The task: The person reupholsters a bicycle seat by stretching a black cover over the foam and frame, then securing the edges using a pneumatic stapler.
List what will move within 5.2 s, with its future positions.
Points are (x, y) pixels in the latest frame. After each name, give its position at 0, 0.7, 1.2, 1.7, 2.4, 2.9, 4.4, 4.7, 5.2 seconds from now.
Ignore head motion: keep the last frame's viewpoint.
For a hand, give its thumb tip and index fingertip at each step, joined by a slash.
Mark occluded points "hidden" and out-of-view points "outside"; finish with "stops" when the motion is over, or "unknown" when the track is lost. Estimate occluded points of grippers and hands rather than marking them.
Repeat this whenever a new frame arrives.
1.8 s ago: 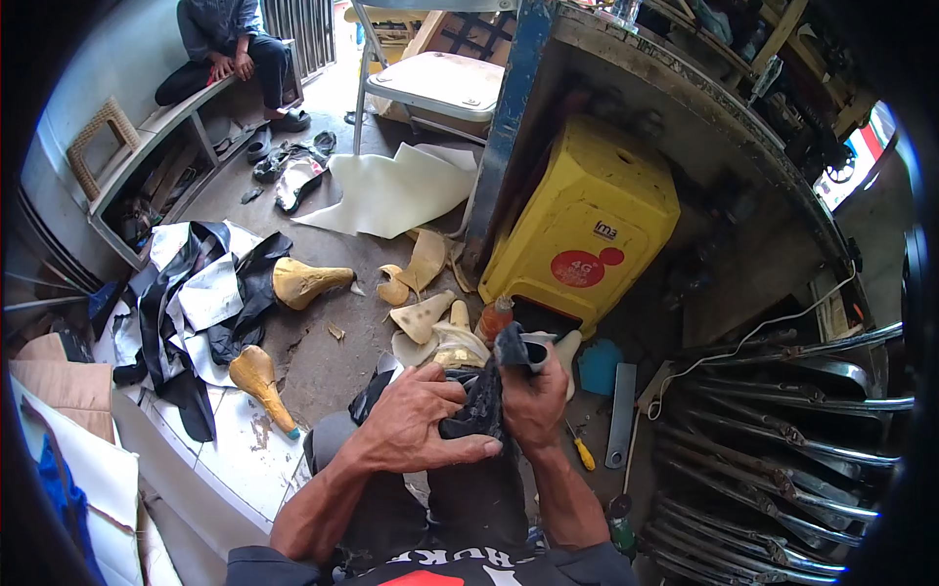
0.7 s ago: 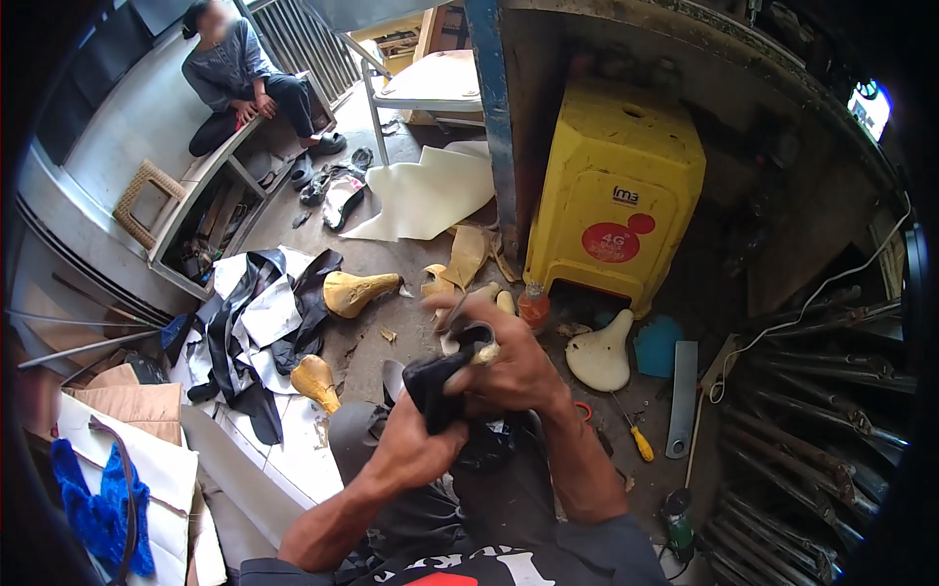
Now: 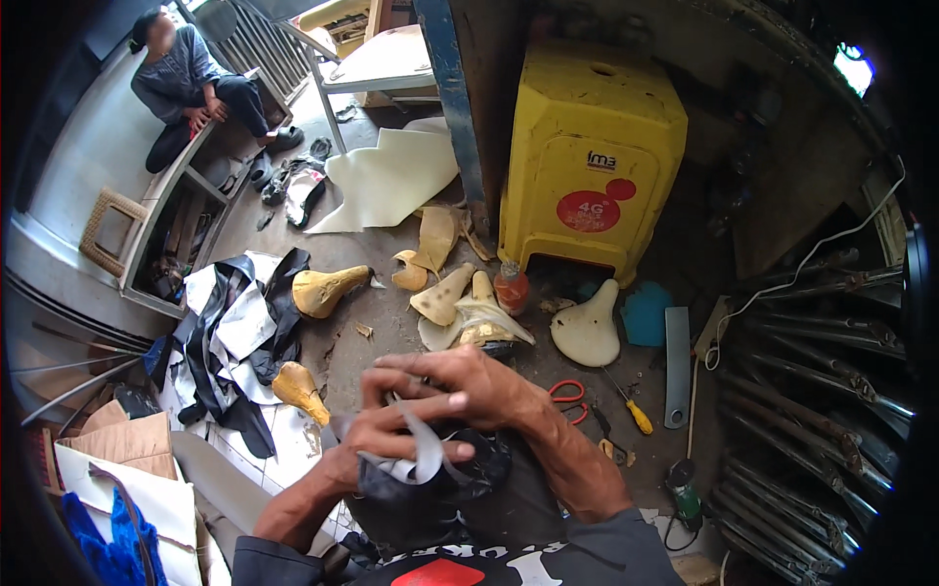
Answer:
bicycle seat with black cover: (433, 457) (461, 461) (448, 438) (462, 453) (487, 451) (493, 459) (492, 463) (504, 469) (496, 452)
blue pneumatic stapler: hidden hidden (581, 517) (581, 517) (581, 517) (601, 522) (582, 486) (586, 490) (573, 481)
left hand: (439, 475)/(464, 450) (473, 509)/(480, 497) (470, 480)/(469, 461) (481, 516)/(480, 499) (502, 512)/(503, 482) (495, 527)/(511, 491) (517, 511)/(515, 487) (511, 521)/(529, 494) (502, 512)/(514, 484)
right hand: (412, 403)/(383, 358) (408, 412)/(403, 335) (517, 443)/(525, 391) (490, 477)/(530, 425) (524, 475)/(554, 430) (574, 543)/(597, 537) (605, 506)/(575, 464) (604, 505)/(572, 461) (592, 503)/(575, 462)

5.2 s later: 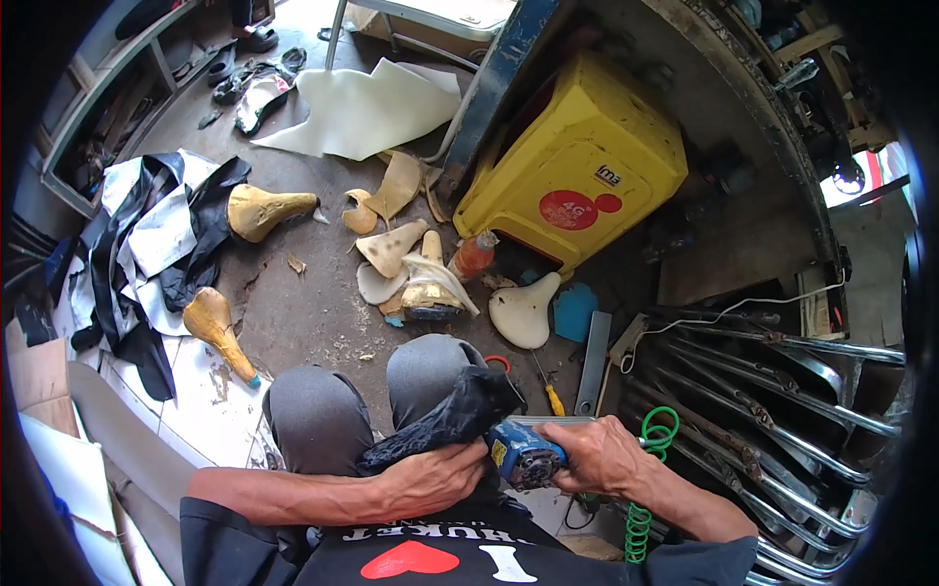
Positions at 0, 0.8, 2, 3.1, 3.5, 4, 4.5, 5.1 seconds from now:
bicycle seat with black cover: (452, 418) (433, 415) (439, 401) (437, 395) (437, 395) (433, 393) (441, 390) (433, 396)
left hand: (458, 480)/(470, 452) (453, 470)/(455, 439) (433, 474)/(448, 455) (463, 456)/(480, 434) (447, 457)/(462, 438) (438, 453)/(459, 433) (447, 450)/(486, 422) (439, 453)/(465, 417)
right hand: (552, 471)/(539, 433) (558, 478)/(532, 435) (513, 448)/(532, 433) (524, 409)/(515, 354) (520, 403)/(509, 359) (504, 403)/(486, 371) (477, 438)/(485, 397) (470, 436)/(482, 398)

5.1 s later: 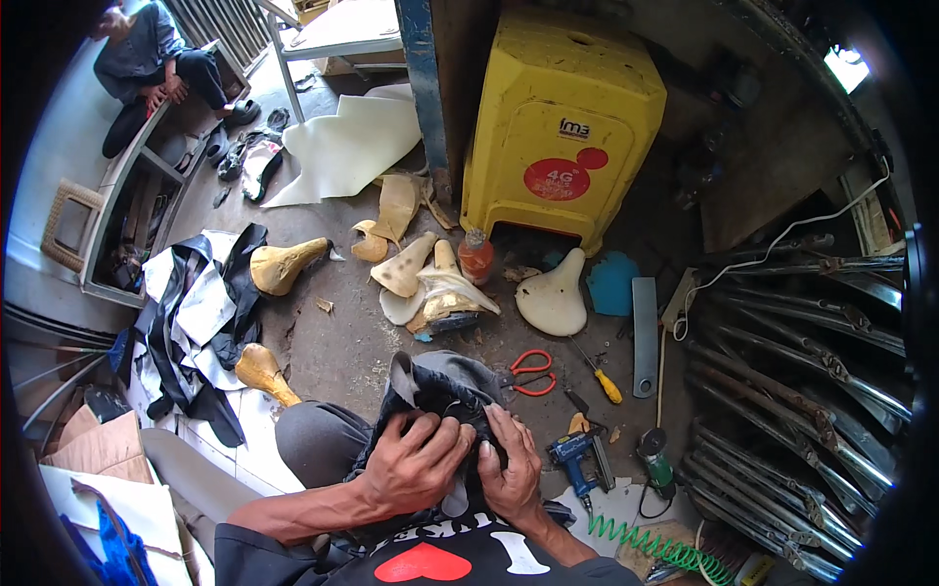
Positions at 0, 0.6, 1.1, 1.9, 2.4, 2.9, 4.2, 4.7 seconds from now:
bicycle seat with black cover: (437, 410) (429, 410) (426, 412) (433, 422) (447, 430) (458, 429) (466, 427) (461, 422)
blue pneumatic stapler: (578, 459) (578, 459) (578, 459) (586, 443) (569, 471) (557, 463) stops
left hand: (449, 465)/(467, 428) (446, 463)/(461, 435) (442, 469)/(463, 437) (459, 474)/(462, 445) (464, 477)/(472, 446) (472, 487)/(485, 448) (478, 488)/(484, 455) (479, 484)/(485, 454)
right hand: (484, 445)/(493, 404) (476, 442)/(476, 410) (479, 443)/(477, 411) (578, 462)/(601, 444) (574, 495)/(553, 445) (574, 485)/(553, 448) (581, 472)/(548, 437) (581, 472)/(554, 437)

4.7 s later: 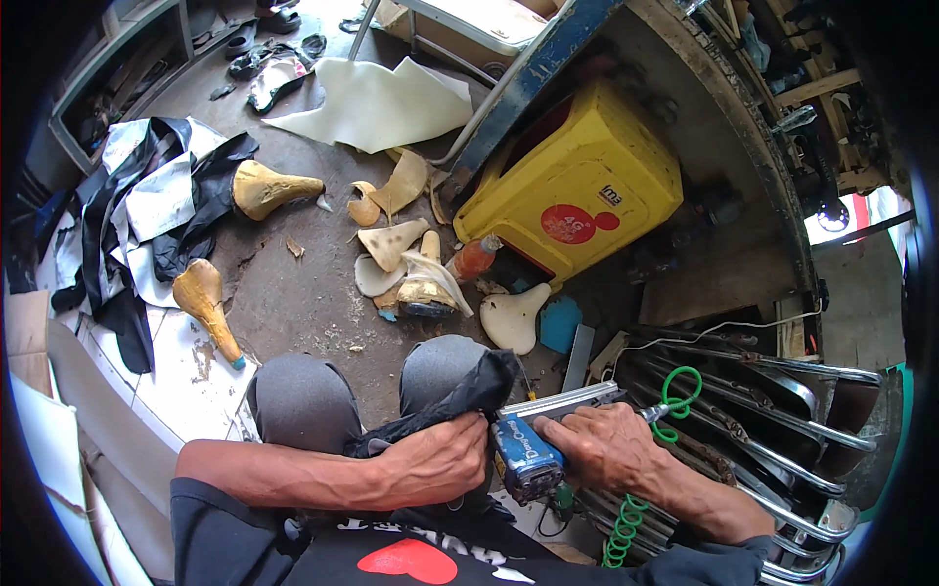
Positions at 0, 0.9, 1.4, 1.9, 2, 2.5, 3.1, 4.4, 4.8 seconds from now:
blue pneumatic stapler: (530, 453) (557, 468) (536, 463) (518, 462) (548, 453) (556, 463) (535, 466) (515, 460) (528, 468)
left hand: (461, 467)/(469, 438) (456, 460)/(465, 436) (453, 467)/(471, 434) (451, 466)/(452, 442) (452, 468)/(463, 443) (460, 467)/(465, 447) (458, 468)/(461, 448) (443, 486)/(453, 461) (448, 484)/(451, 467)
right hand: (560, 462)/(546, 428) (555, 498)/(559, 462) (536, 491)/(538, 464) (534, 489)/(540, 466) (551, 489)/(555, 470) (556, 486)/(559, 461) (557, 486)/(548, 443) (543, 466)/(536, 442) (540, 486)/(534, 443)

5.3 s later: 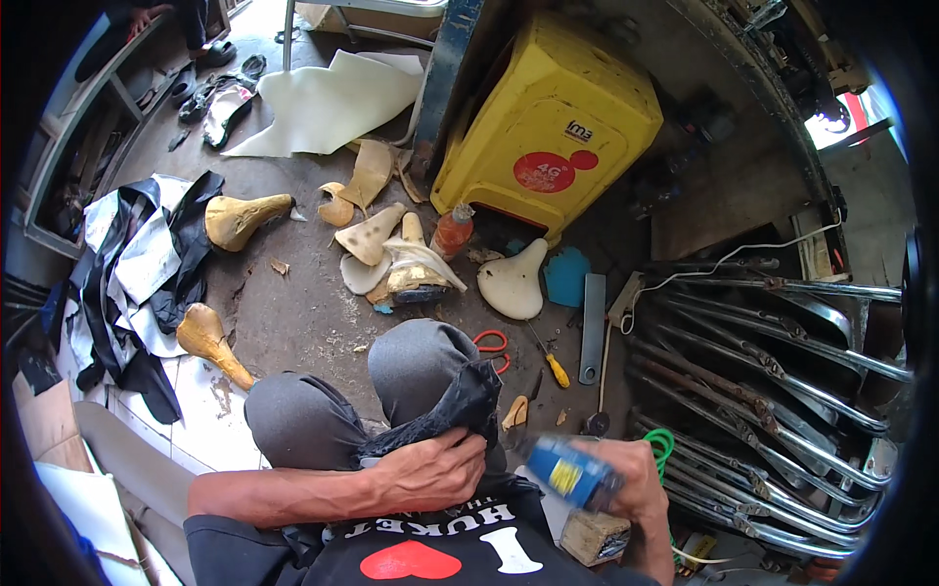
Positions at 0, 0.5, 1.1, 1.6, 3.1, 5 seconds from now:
bicycle seat with black cover: (452, 413) (452, 399) (469, 439) (469, 431) (437, 406) (424, 408)
blue pneumatic stapler: (569, 472) (540, 452) hidden hidden (557, 460) (537, 467)
left hand: (460, 478)/(460, 461) (457, 476)/(465, 459) (491, 407)/(491, 389) (472, 464)/(463, 438) (464, 456)/(488, 419) (448, 467)/(448, 451)
right hand: (565, 479)/(569, 441) (532, 460)/(550, 442) (489, 421)/(502, 386) (527, 412)/(507, 406) (469, 461)/(505, 433) (546, 494)/(532, 454)

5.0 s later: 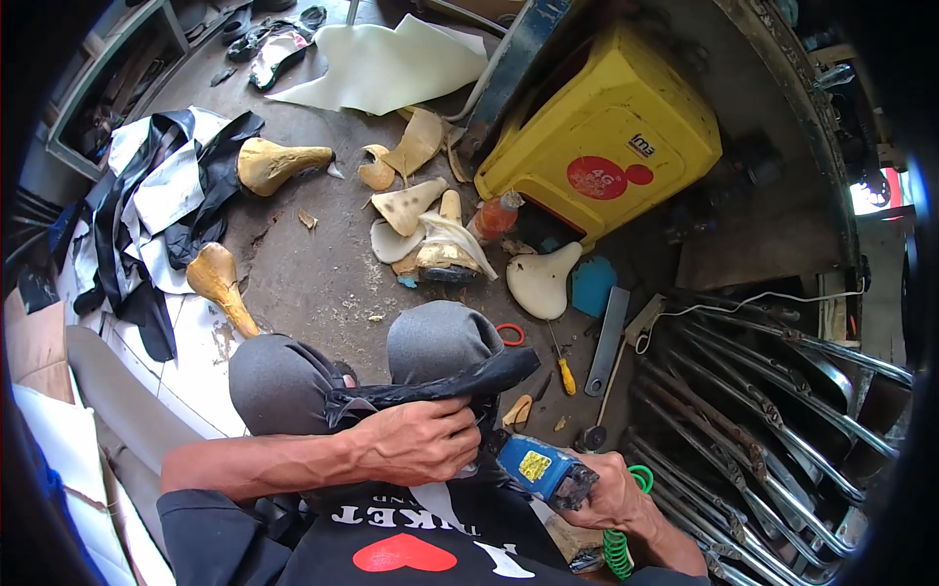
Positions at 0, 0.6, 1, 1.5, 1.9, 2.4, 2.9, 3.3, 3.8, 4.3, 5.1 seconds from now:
bicycle seat with black cover: (440, 391) (447, 396) (447, 396) (450, 394) (476, 380) (411, 289) (375, 302) (447, 270) (424, 273) (387, 336) (388, 345)
blue pneumatic stapler: (541, 470) (524, 466) (525, 467) (589, 442) (528, 463) hidden hidden hidden hidden hidden hidden
left hand: (454, 456)/(457, 439) (449, 460)/(460, 439) (450, 461)/(457, 443) (453, 459)/(454, 443) (462, 438)/(469, 423) (370, 334)/(409, 320) (342, 275)/(387, 257) (296, 311)/(311, 254) (374, 311)/(352, 276) (371, 353)/(343, 318) (405, 404)/(344, 378)
right hand: (546, 500)/(541, 456) (543, 500)/(536, 455) (540, 497)/(544, 466) (569, 479)/(572, 464) (516, 476)/(533, 467) (504, 312)/(514, 259) (416, 353)/(468, 211) (441, 327)/(498, 219) (409, 324)/(476, 214) (412, 326)/(446, 200) (339, 223)/(378, 256)

